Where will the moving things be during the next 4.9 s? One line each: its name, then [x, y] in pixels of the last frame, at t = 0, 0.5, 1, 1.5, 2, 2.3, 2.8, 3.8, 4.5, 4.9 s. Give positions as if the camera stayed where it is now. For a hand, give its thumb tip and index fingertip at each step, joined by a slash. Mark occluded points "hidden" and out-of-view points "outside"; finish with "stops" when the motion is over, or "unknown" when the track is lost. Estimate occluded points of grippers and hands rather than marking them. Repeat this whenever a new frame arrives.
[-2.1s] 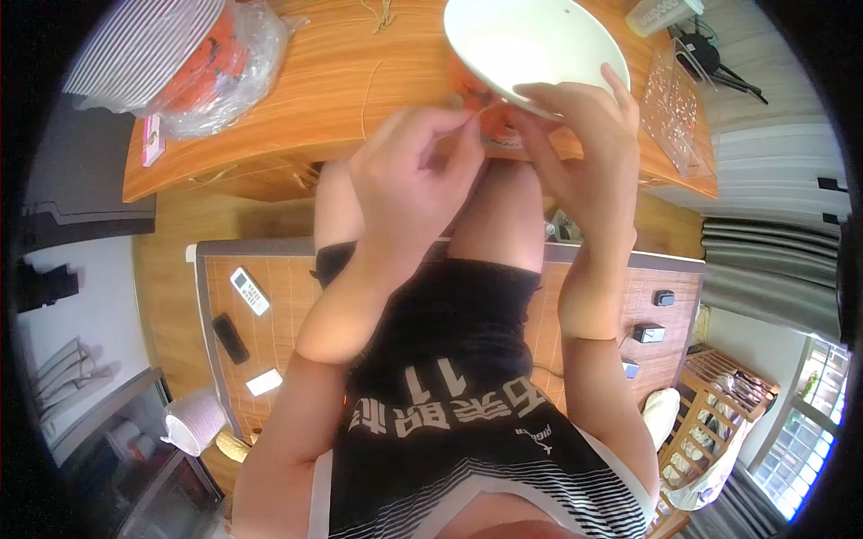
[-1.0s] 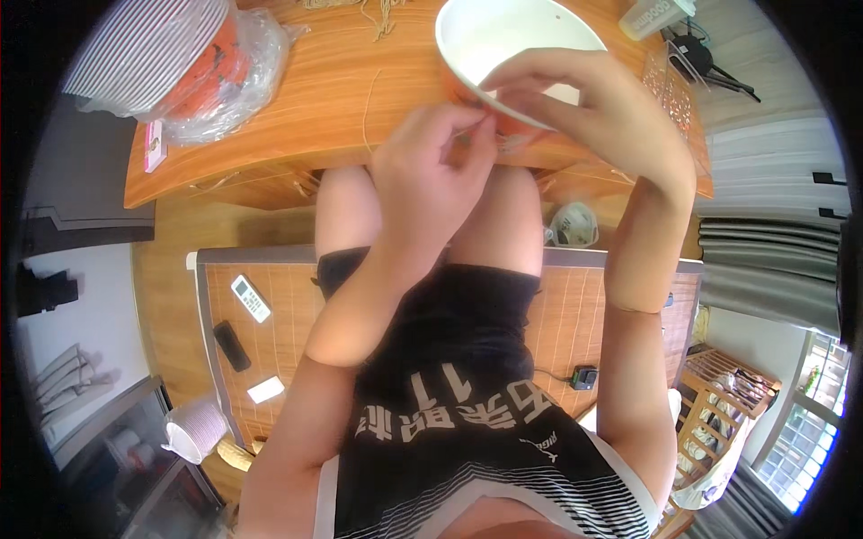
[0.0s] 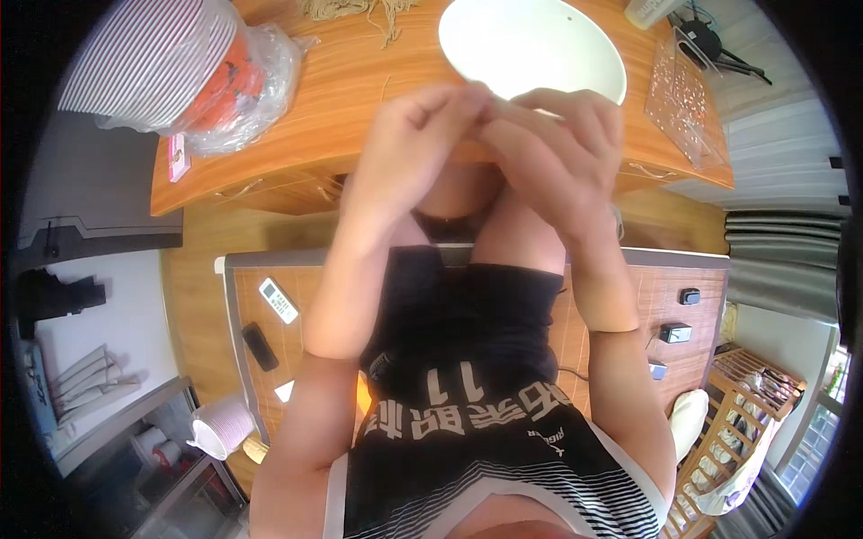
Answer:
orange paper bucket with white interior: [531, 61] [527, 68] [529, 63] [532, 66] [527, 63] [531, 60] [528, 57] [505, 53] stops
piece of jute twine: [485, 102] [470, 92] [479, 100] [487, 109] [485, 116] [494, 100] [496, 94] [500, 86] [500, 73] [476, 61]
left hand: [472, 97]/[488, 101] [466, 107]/[475, 103] [466, 103]/[467, 98] [485, 114]/[489, 112] [487, 116]/[489, 113] [485, 112]/[482, 98] [487, 113]/[490, 96] [478, 87]/[483, 76] [484, 86]/[487, 75] [454, 56]/[452, 51]
right hand: [503, 140]/[496, 121] [476, 142]/[464, 113] [485, 130]/[477, 114] [477, 136]/[488, 130] [500, 125]/[488, 110] [501, 132]/[507, 119] [515, 107]/[513, 89] [524, 88]/[519, 73] [513, 73]/[508, 71] [505, 76]/[488, 65]

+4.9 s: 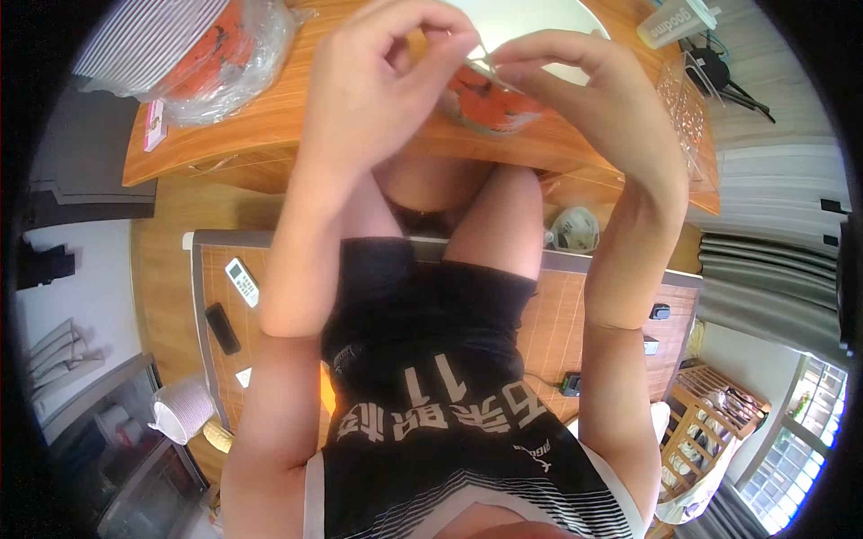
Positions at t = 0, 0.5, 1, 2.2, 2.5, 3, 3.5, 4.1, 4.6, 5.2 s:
orange paper bucket with white interior: [519, 46] [507, 45] [505, 53] [554, 70] [554, 70] [554, 70] [554, 70] [554, 70] [554, 70] [551, 63]
piece of jute twine: [484, 54] [481, 43] [421, 53] [454, 66] [464, 57] [465, 61] [482, 52] [486, 51] [487, 50] [493, 48]
left hand: [462, 45]/[461, 40] [469, 33]/[461, 31] outside [289, 141]/[367, 96] [287, 113]/[371, 54] [426, 161]/[411, 84] [466, 160]/[467, 149] [448, 98]/[443, 91] [484, 90]/[475, 83] [494, 85]/[483, 75]
right hand: [512, 74]/[495, 60] [490, 71]/[490, 59] [542, 116]/[529, 104] [637, 158]/[647, 146] [404, 186]/[435, 126] [449, 172]/[444, 155] [497, 165]/[505, 152] [606, 530]/outside [608, 523]/[609, 538] [557, 79]/[540, 65]

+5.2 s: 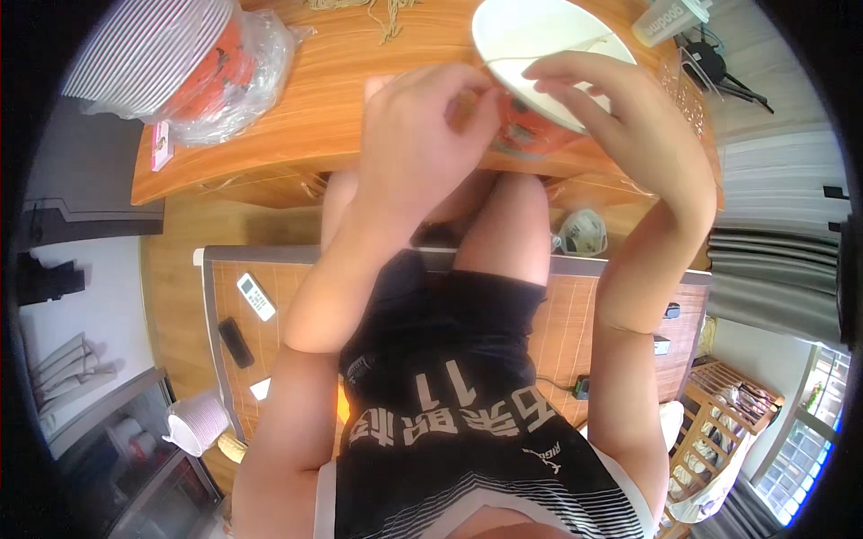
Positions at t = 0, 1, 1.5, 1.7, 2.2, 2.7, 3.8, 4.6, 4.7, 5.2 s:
orange paper bucket with white interior: [549, 73] [558, 80] [553, 75] [549, 70] [545, 70] [525, 57] [521, 58] [535, 66] [537, 68] [505, 48]
piece of jute twine: [492, 61] [499, 54] [478, 63] [493, 80] [489, 43] [465, 33] [467, 40] [473, 39] [476, 41] [465, 40]
left hand: [495, 97]/[484, 88] [471, 109]/[464, 102] [476, 95]/[479, 87] [480, 85]/[479, 84] [471, 83]/[472, 81] [479, 85]/[478, 84] [468, 77]/[474, 81] [468, 72]/[468, 70] [471, 78]/[470, 74] [477, 84]/[482, 78]
right hand: [555, 89]/[538, 76] [536, 64]/[535, 53] [489, 120]/[499, 122] [485, 122]/[487, 112] [484, 107]/[462, 89] [483, 113]/[470, 86] [470, 106]/[463, 102] [490, 105]/[474, 85] [488, 107]/[476, 86] [478, 98]/[486, 93]

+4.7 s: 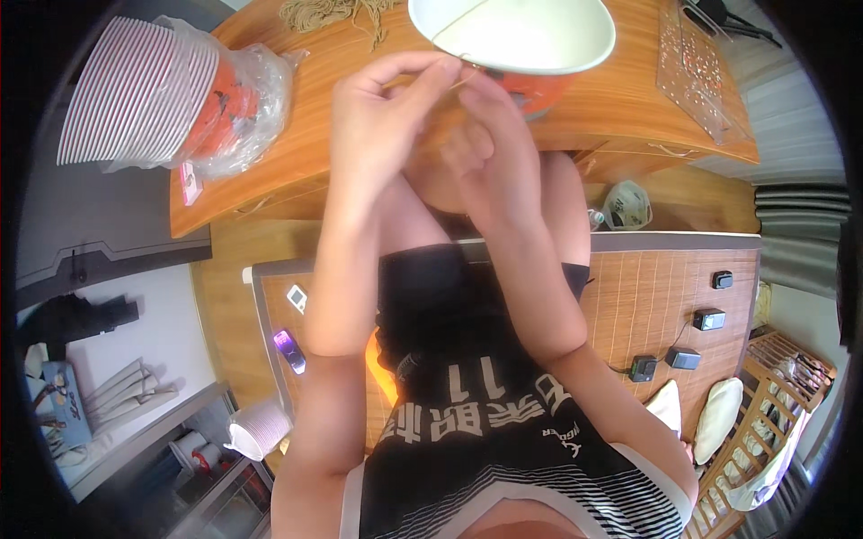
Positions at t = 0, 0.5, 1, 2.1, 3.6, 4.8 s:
orange paper bucket with white interior: [512, 40] [474, 29] [480, 30] [472, 40] [458, 40] [457, 41]
left hand: [448, 67]/[449, 63] [456, 72]/[462, 65] [461, 73]/[461, 61] [441, 90]/[446, 76] [448, 97]/[445, 88] [447, 86]/[448, 76]
right hand: [473, 92]/[458, 74] [461, 85]/[471, 78] [472, 98]/[484, 83] [480, 94]/[470, 78] [467, 86]/[454, 74] [491, 74]/[477, 72]

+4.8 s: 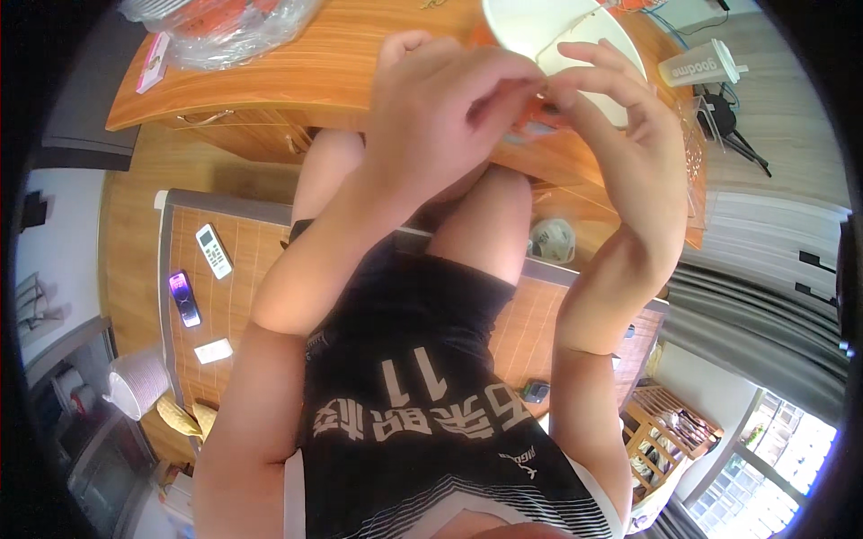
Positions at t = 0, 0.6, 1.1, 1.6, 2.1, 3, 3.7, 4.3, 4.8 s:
piece of jute twine: [550, 44] [547, 49] [545, 47] [531, 51] [517, 49] hidden hidden hidden hidden
left hand: [516, 83]/[533, 78] [510, 87]/[534, 76] [523, 81]/[535, 72] [512, 77]/[502, 69] [487, 68]/[492, 66] unknown
right hand: [565, 97]/[552, 88] [559, 88]/[547, 80] [559, 88]/[546, 76] [548, 88]/[538, 82] [550, 84]/[543, 73] unknown

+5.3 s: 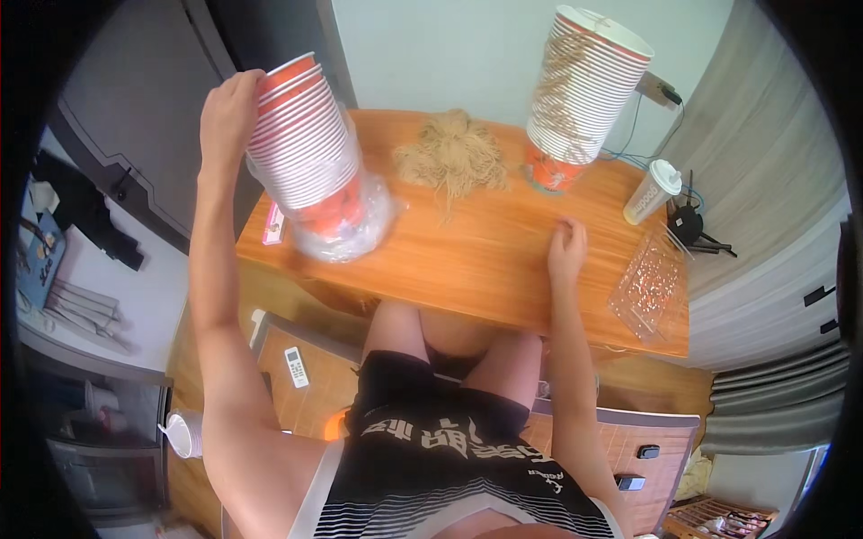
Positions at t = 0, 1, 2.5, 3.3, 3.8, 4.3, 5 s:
orange paper bucket with white interior: [283, 88] [382, 242] [521, 249] stops
piece of jute twine: hidden hidden [431, 216] [371, 373] [421, 333] [443, 319] [451, 329]
left hand: [255, 86]/[258, 78] [366, 289]/[365, 274] [417, 233]/[414, 230] [387, 306]/[393, 300] [416, 338]/[420, 334] [428, 322]/[429, 318] [441, 335]/[441, 324]
right hand: [559, 227]/[563, 220] [459, 268]/[475, 244] [606, 292]/[608, 276] [423, 342]/[430, 309] [433, 340]/[429, 328] [459, 325]/[465, 309] [454, 329]/[455, 325]

